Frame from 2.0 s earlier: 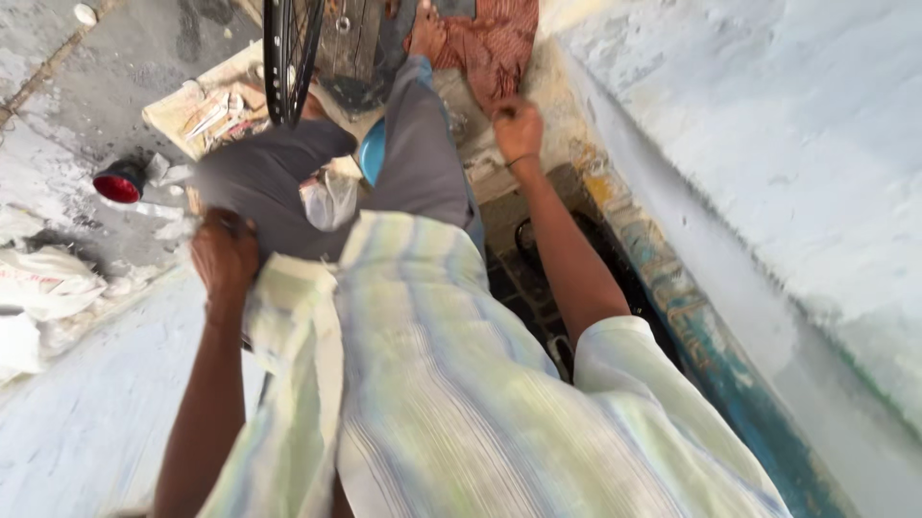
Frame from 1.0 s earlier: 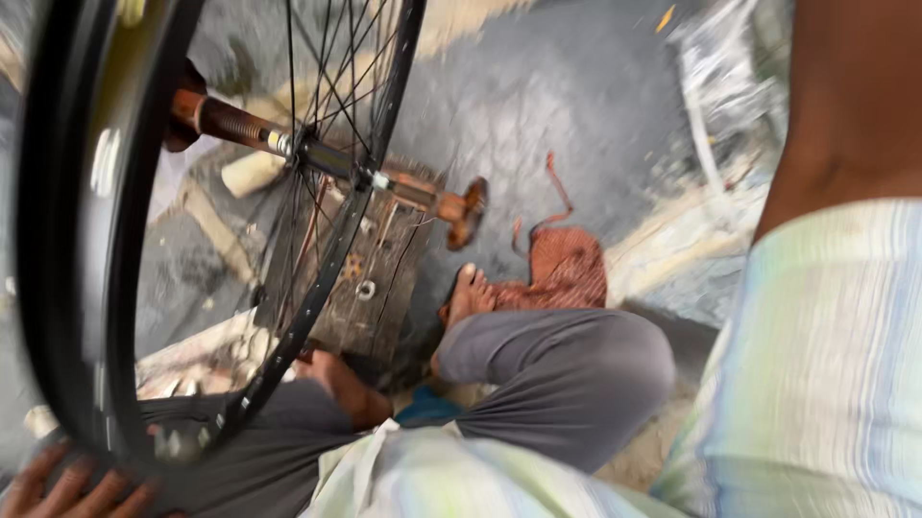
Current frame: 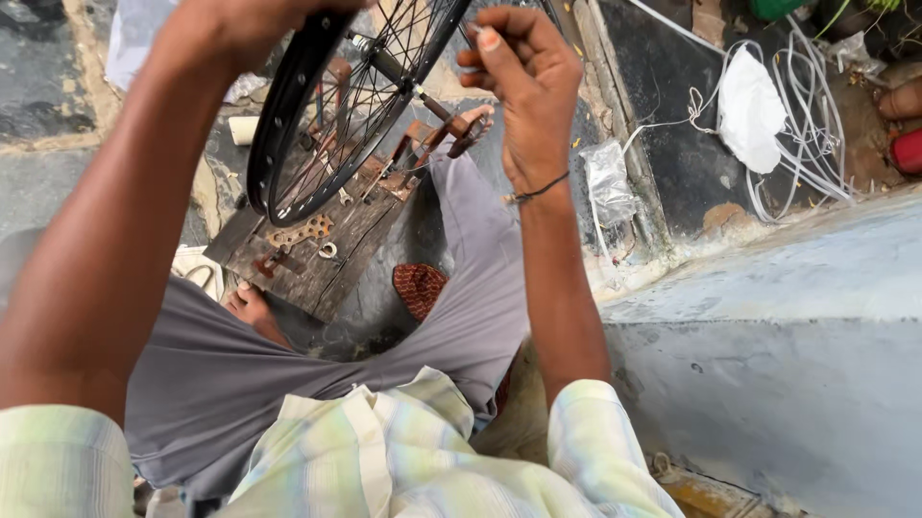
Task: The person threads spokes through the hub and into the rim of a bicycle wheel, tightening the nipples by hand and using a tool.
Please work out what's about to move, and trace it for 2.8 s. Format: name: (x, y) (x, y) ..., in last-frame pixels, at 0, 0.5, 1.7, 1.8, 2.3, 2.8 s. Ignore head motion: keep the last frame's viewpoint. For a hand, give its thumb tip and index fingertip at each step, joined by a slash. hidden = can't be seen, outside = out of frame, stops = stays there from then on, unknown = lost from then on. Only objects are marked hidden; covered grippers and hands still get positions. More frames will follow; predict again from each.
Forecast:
black spoked bicycle wheel: (360, 86) (339, 111) (328, 128) (325, 128) (350, 109) (401, 109)
left hand: (360, 25)/(333, 6) (340, 154)/(351, 21) (346, 174)/(359, 43) (343, 173)/(358, 52) (327, 150)/(324, 43) (339, 174)/(313, 76)
right hand: (490, 33)/(485, 22) (417, 10)/(406, 6) (394, 50)/(388, 48) (390, 54)/(383, 54) outside (311, 53)/(316, 21)

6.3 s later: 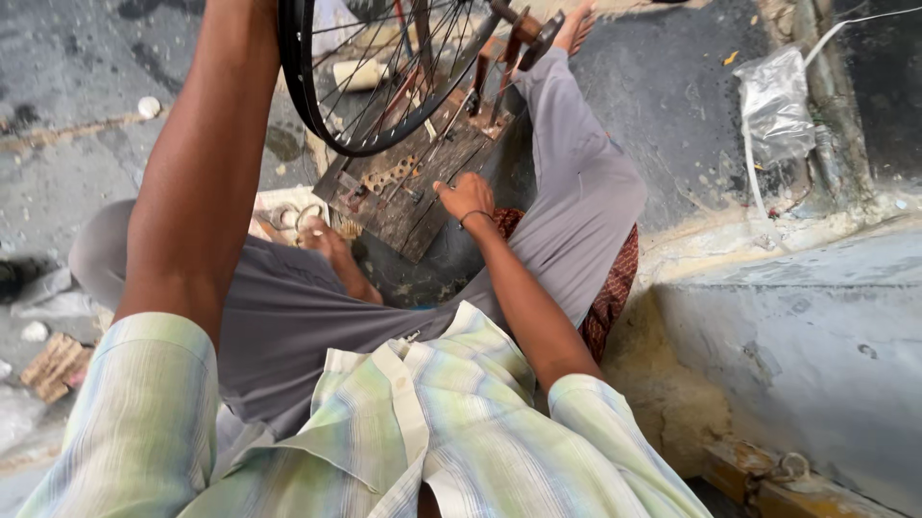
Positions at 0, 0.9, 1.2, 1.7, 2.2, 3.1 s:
black spoked bicycle wheel: (389, 50) (391, 8) (417, 2) (408, 11) (411, 16) (425, 22)
left hand: outside outside outside outside/(343, 6) outside outside/(339, 11)
right hand: (442, 189)/(462, 199) outside outside (420, 12)/outside (397, 16)/outside outside

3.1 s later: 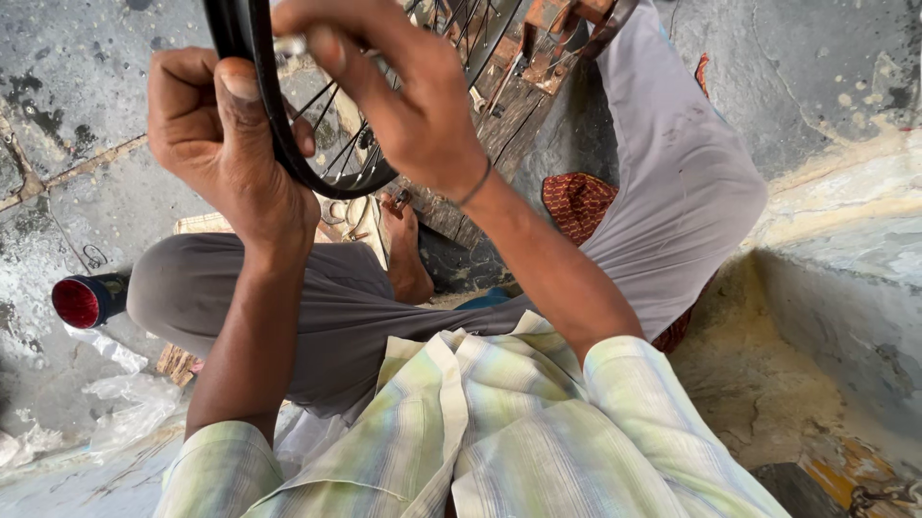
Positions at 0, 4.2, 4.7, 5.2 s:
black spoked bicycle wheel: (353, 79) (354, 113) (312, 122) (344, 107)
left hand: (233, 87)/(246, 97) (253, 38)/(255, 69) (209, 26)/(229, 68) (195, 96)/(223, 90)
right hand: (321, 59)/(292, 29) (341, 68)/(320, 66) unknown

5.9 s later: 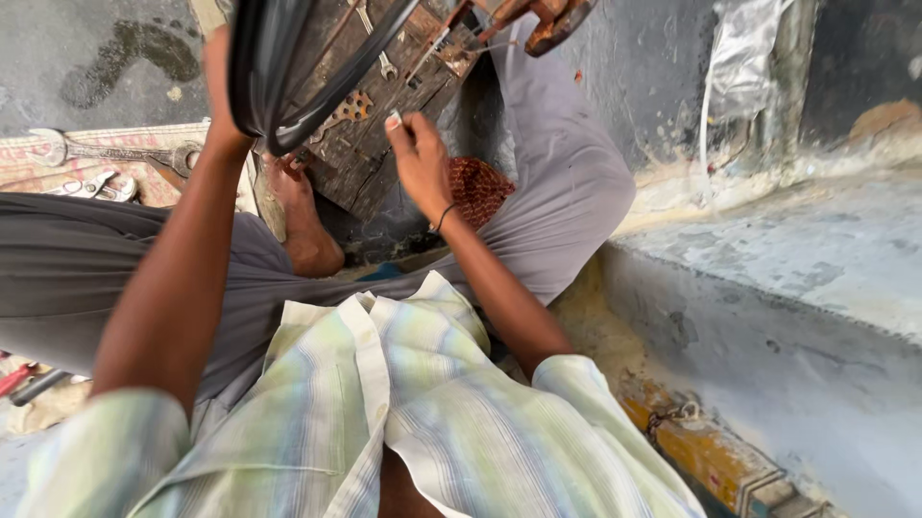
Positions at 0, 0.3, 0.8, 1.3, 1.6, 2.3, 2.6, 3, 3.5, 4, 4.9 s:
black spoked bicycle wheel: (314, 58) (317, 52) (311, 54) (300, 69) (314, 69) (321, 65) (328, 61) (294, 75) (314, 68) (306, 56) (308, 58)
round silver spoke wrench: (395, 118) (385, 108) (379, 81) (384, 75) (387, 75) (382, 77) (384, 78) (381, 81) (337, 105) (333, 111) (327, 121)
left hand: (252, 32)/(266, 45) (339, 53)/(316, 67) (302, 11)/(295, 26) (294, 135)/(273, 100) (330, 127)/(300, 102) unknown
right hand: (389, 122)/(398, 137) (377, 122)/(386, 112) (373, 97)/(381, 81) (380, 91)/(384, 76) (382, 92)/(386, 78) (378, 91)/(381, 80) (380, 94)/(384, 85) (378, 94)/(381, 83) (338, 126)/(349, 91) (327, 92)/(295, 15) (324, 141)/(335, 112)

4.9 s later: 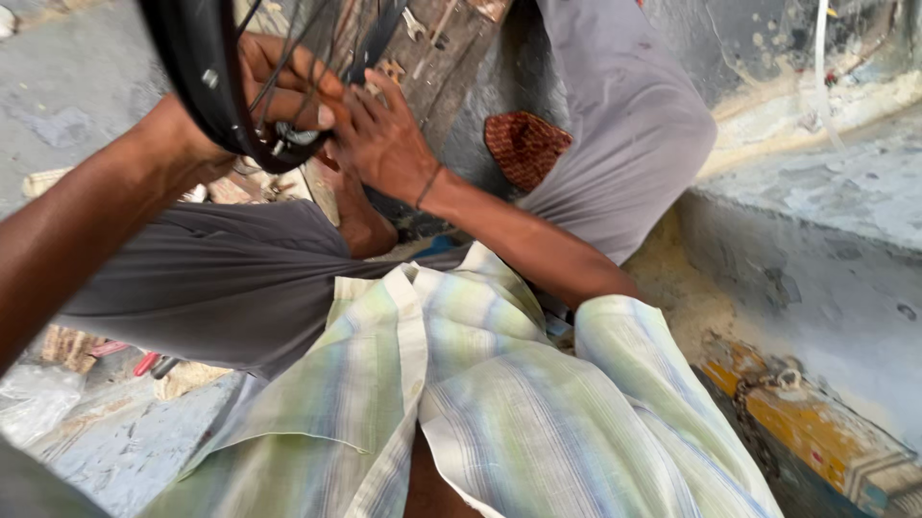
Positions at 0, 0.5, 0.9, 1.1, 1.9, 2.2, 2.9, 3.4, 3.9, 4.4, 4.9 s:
black spoked bicycle wheel: (281, 58) (283, 50) (290, 41) (306, 20) (316, 33) (301, 20) (298, 39) (294, 54) (295, 61) (301, 54) (293, 62)
round silver spoke wrench: (298, 127) (299, 123) (299, 121) (291, 130) (314, 126) (300, 113) (315, 86) (325, 67) (314, 100) (311, 105) (296, 139)
left hand: (328, 116)/(329, 95) (325, 153)/(287, 122) (274, 95)/(300, 89) (257, 102)/(302, 98) (305, 115)/(292, 84) (292, 99)/(289, 83) (217, 0)/outside (324, 67)/(303, 39) (320, 89)/(304, 65) (318, 91)/(339, 82) (304, 122)/(295, 113)
right hand: (328, 138)/(333, 106) (324, 169)/(342, 153) (331, 145)/(340, 110) (308, 182)/(322, 152) (334, 158)/(340, 125) (327, 155)/(332, 118) (339, 135)/(347, 109) (333, 135)/(348, 106) (339, 129)/(349, 97) (334, 136)/(348, 103) (330, 165)/(342, 149)

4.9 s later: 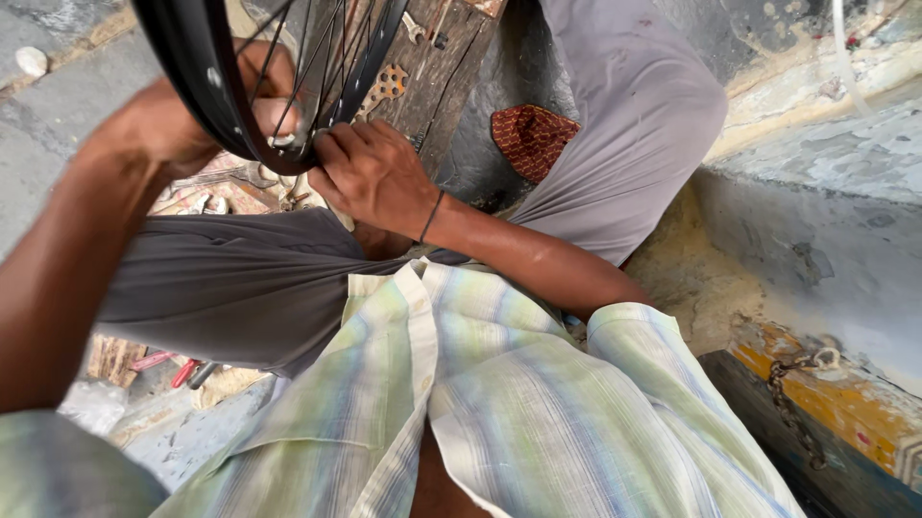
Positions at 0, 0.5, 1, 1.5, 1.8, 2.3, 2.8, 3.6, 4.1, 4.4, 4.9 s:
black spoked bicycle wheel: (277, 60) (283, 48) (282, 32) (296, 39) (286, 47) (284, 44) (280, 47) (278, 51) (287, 52) (285, 53) (292, 60)
round silver spoke wrench: (284, 140) (277, 119) (302, 103) (291, 128) (286, 107) (281, 81) (285, 56) (299, 93) (302, 66) (304, 67) (300, 113)
left hand: (290, 122)/(282, 113) (231, 91)/(293, 88) (285, 78)/(283, 76) (255, 136)/(298, 111) (319, 122)/(274, 101) (298, 87)/(274, 79) (287, 42)/(269, 39) (309, 97)/(275, 70) (309, 76)/(269, 55) (305, 71)/(274, 45) (306, 90)/(307, 91)
right hand: (321, 164)/(332, 147) (304, 171)/(321, 161) (330, 125)/(347, 104) (293, 202)/(320, 181) (322, 143)/(339, 128) (332, 125)/(343, 89) (337, 123)/(346, 95) (347, 110)/(356, 73) (346, 113)/(354, 78) (344, 117)/(353, 87) (349, 119)/(356, 88)

